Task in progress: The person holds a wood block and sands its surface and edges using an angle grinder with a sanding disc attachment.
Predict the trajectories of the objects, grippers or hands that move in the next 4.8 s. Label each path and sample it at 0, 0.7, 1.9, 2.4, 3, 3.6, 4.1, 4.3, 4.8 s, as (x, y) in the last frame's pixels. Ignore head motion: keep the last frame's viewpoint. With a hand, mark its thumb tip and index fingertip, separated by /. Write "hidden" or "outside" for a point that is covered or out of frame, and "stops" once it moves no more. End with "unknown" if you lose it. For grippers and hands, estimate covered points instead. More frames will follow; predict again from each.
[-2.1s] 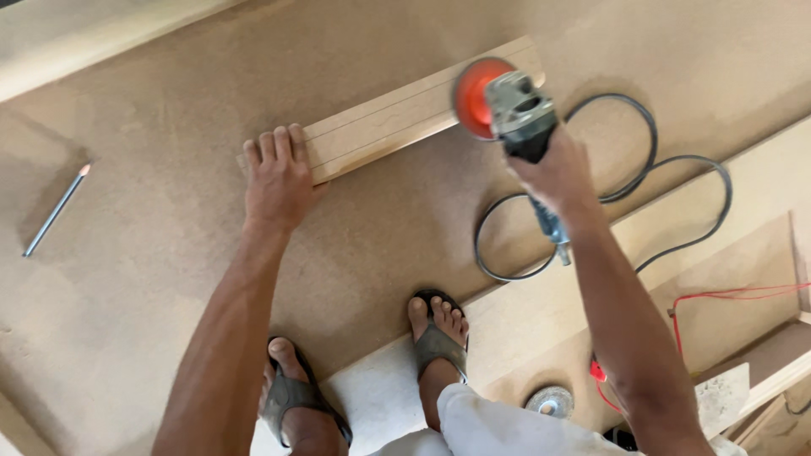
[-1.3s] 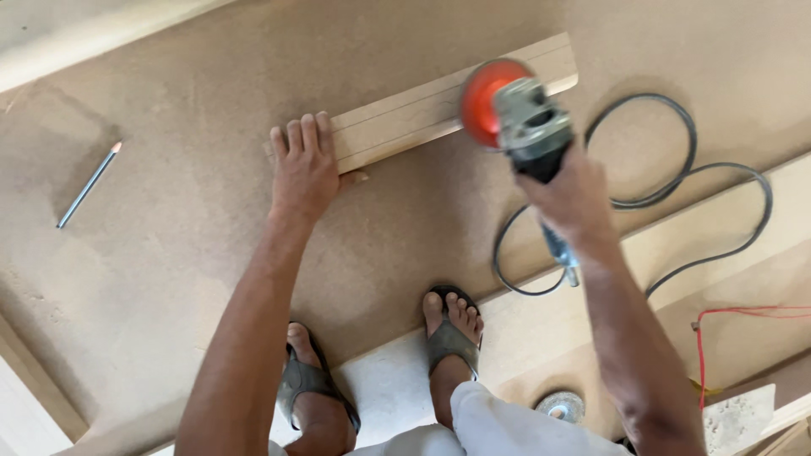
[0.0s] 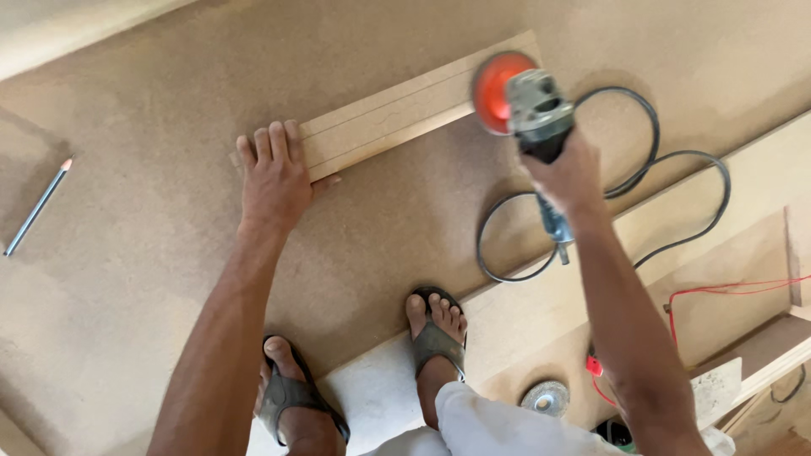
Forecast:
angle grinder with orange sanding disc: (539, 123) (503, 139) (507, 136) (618, 110) (531, 142) (392, 169) (437, 156) (509, 137) (442, 176)
right hand: (522, 156)/(548, 129) (488, 179)/(517, 147) (492, 173)/(521, 143) (596, 120)/(612, 107) (515, 149)/(517, 144) (397, 211)/(426, 182) (431, 196)/(453, 163) (492, 174)/(518, 142) (445, 220)/(464, 181)

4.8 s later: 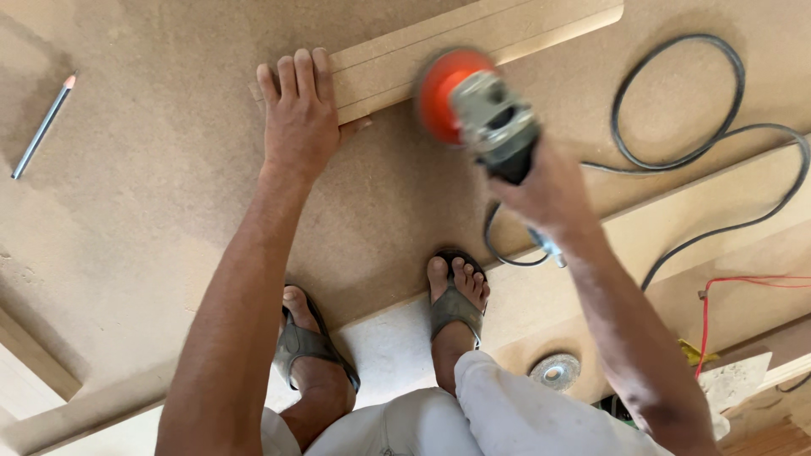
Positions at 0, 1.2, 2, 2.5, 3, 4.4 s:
angle grinder with orange sanding disc: (494, 128) (470, 145) (697, 94) (611, 103) (447, 115) (525, 105)
long wood block with pencil lines: (433, 56) (443, 60) (445, 50) (439, 46) (438, 39) (432, 44)
left hand: (371, 126)/(317, 51) (373, 130)/(327, 54) (368, 130)/(316, 46) (350, 123)/(313, 42) (343, 120)/(311, 40) (357, 133)/(304, 39)
right hand: (490, 179)/(518, 136) (480, 189)/(514, 153) (677, 100)/(680, 82) (613, 109)/(598, 105) (442, 161)/(481, 127) (504, 148)/(546, 116)

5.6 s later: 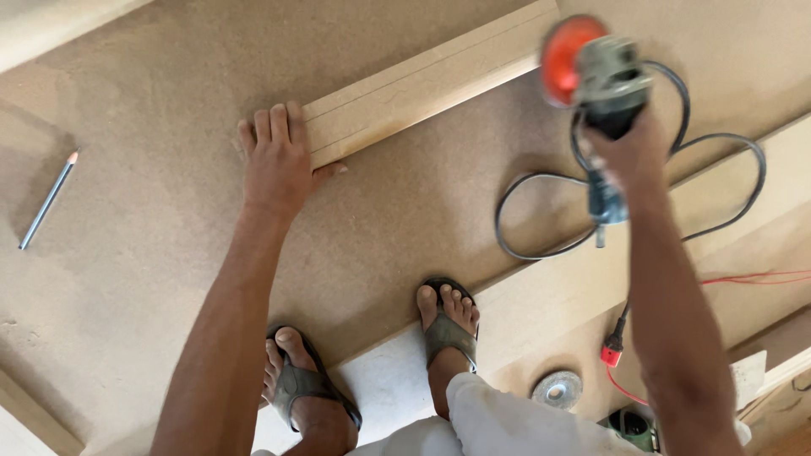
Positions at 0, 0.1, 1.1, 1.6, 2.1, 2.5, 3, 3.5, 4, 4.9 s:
angle grinder with orange sanding disc: (608, 99) (638, 90) (418, 152) (625, 97) (623, 118) (542, 119) (425, 153) (634, 100) (555, 131) (680, 91)
long wood block with pencil lines: (405, 94) (410, 90) (409, 80) (409, 84) (410, 81) (406, 81) (411, 77) (408, 85) stops
left hand: (343, 171)/(292, 100) (343, 171)/(291, 101) (320, 165)/(289, 95) (322, 171)/(292, 96) (318, 166)/(289, 95) (319, 163)/(287, 95) (318, 162)/(288, 92) (317, 169)/(289, 96) (318, 168)/(289, 94) (329, 175)/(290, 101)
right hand: (576, 126)/(614, 93) (599, 114)/(634, 85) (429, 199)/(458, 156) (590, 127)/(625, 94) (618, 115)/(615, 105) (517, 150)/(534, 127) (433, 197)/(460, 148) (601, 127)/(641, 93) (533, 170)/(561, 132) (654, 109)/(677, 92)

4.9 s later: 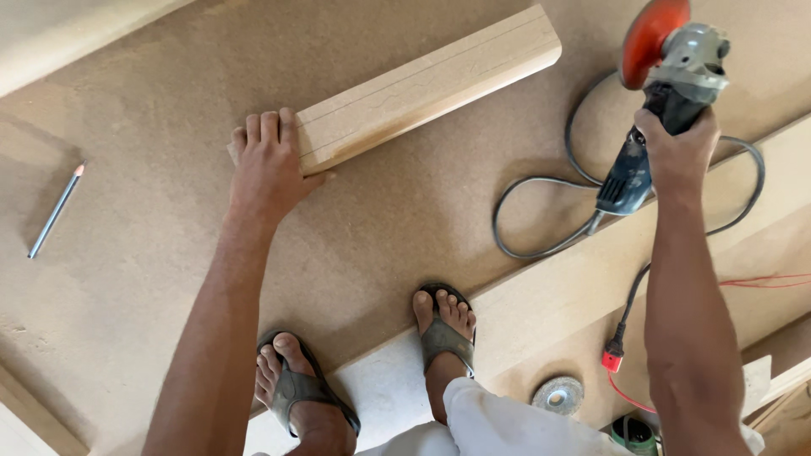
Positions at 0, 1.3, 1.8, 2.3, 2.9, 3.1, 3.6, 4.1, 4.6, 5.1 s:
angle grinder with orange sanding disc: (665, 99) (627, 167) (551, 175) (455, 177) (505, 152) (594, 125) (621, 123) (534, 142) (668, 120) (596, 144)
long wood block with pencil lines: (402, 99) (411, 101) (398, 111) (401, 111) (403, 115) (399, 115) (400, 114) (399, 116) (403, 113) (401, 106)
left hand: (324, 185)/(286, 115) (337, 183)/(301, 120) (334, 182)/(279, 127) (337, 185)/(284, 130) (337, 187)/(289, 131) (336, 189)/(288, 133) (335, 188)/(285, 133) (334, 185)/(285, 131) stops
right hand: (640, 117)/(664, 100) (658, 166)/(614, 158) (561, 177)/(534, 171) (454, 221)/(480, 189) (502, 195)/(531, 158) (572, 154)/(606, 124) (601, 146)/(624, 123) (534, 188)/(559, 147) (643, 138)/(652, 120) (609, 139)/(582, 139)

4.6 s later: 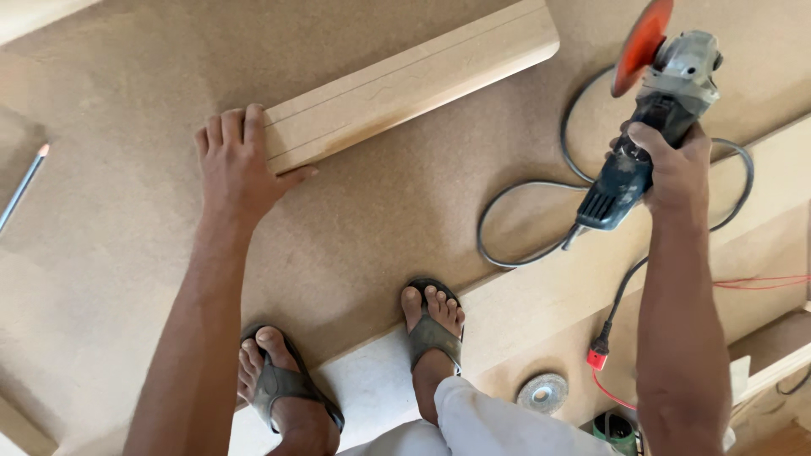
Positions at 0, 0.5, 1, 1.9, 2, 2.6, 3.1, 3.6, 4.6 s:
angle grinder with orange sanding disc: (659, 114) (587, 137) (409, 163) (430, 161) (409, 172) (469, 136) (595, 106) (554, 119) (468, 147)
left hand: (311, 172)/(256, 107) (305, 174)/(250, 106) (299, 172)/(248, 104) (297, 170)/(251, 103) (296, 173)/(251, 104) (293, 171)/(251, 99) (289, 171)/(252, 99) (288, 173)/(247, 102) (302, 171)/(251, 101)
right hand: (633, 132)/(643, 113) (601, 132)/(572, 130) (412, 209)/(448, 178) (438, 208)/(467, 175) (428, 216)/(455, 178) (461, 191)/(489, 150) (563, 137)/(604, 103) (526, 159)/(561, 123) (468, 196)/(498, 164)

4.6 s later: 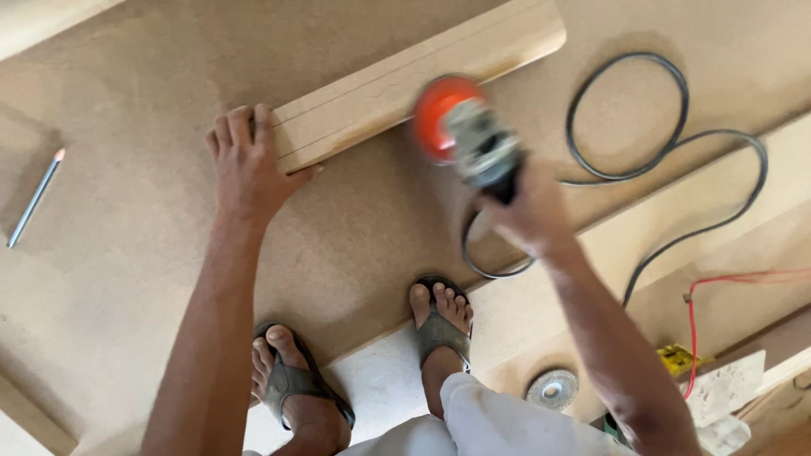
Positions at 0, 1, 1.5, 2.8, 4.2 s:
angle grinder with orange sanding disc: (479, 143) (488, 139) (579, 108) (663, 85) (537, 119)
left hand: (317, 171)/(267, 104) (306, 175)/(267, 104) (312, 172)/(267, 104) (320, 175)/(270, 110) (336, 165)/(282, 103)
right hand: (480, 192)/(509, 159) (496, 188)/(524, 142) (561, 152)/(595, 116) (630, 112)/(664, 84) (527, 170)/(559, 138)

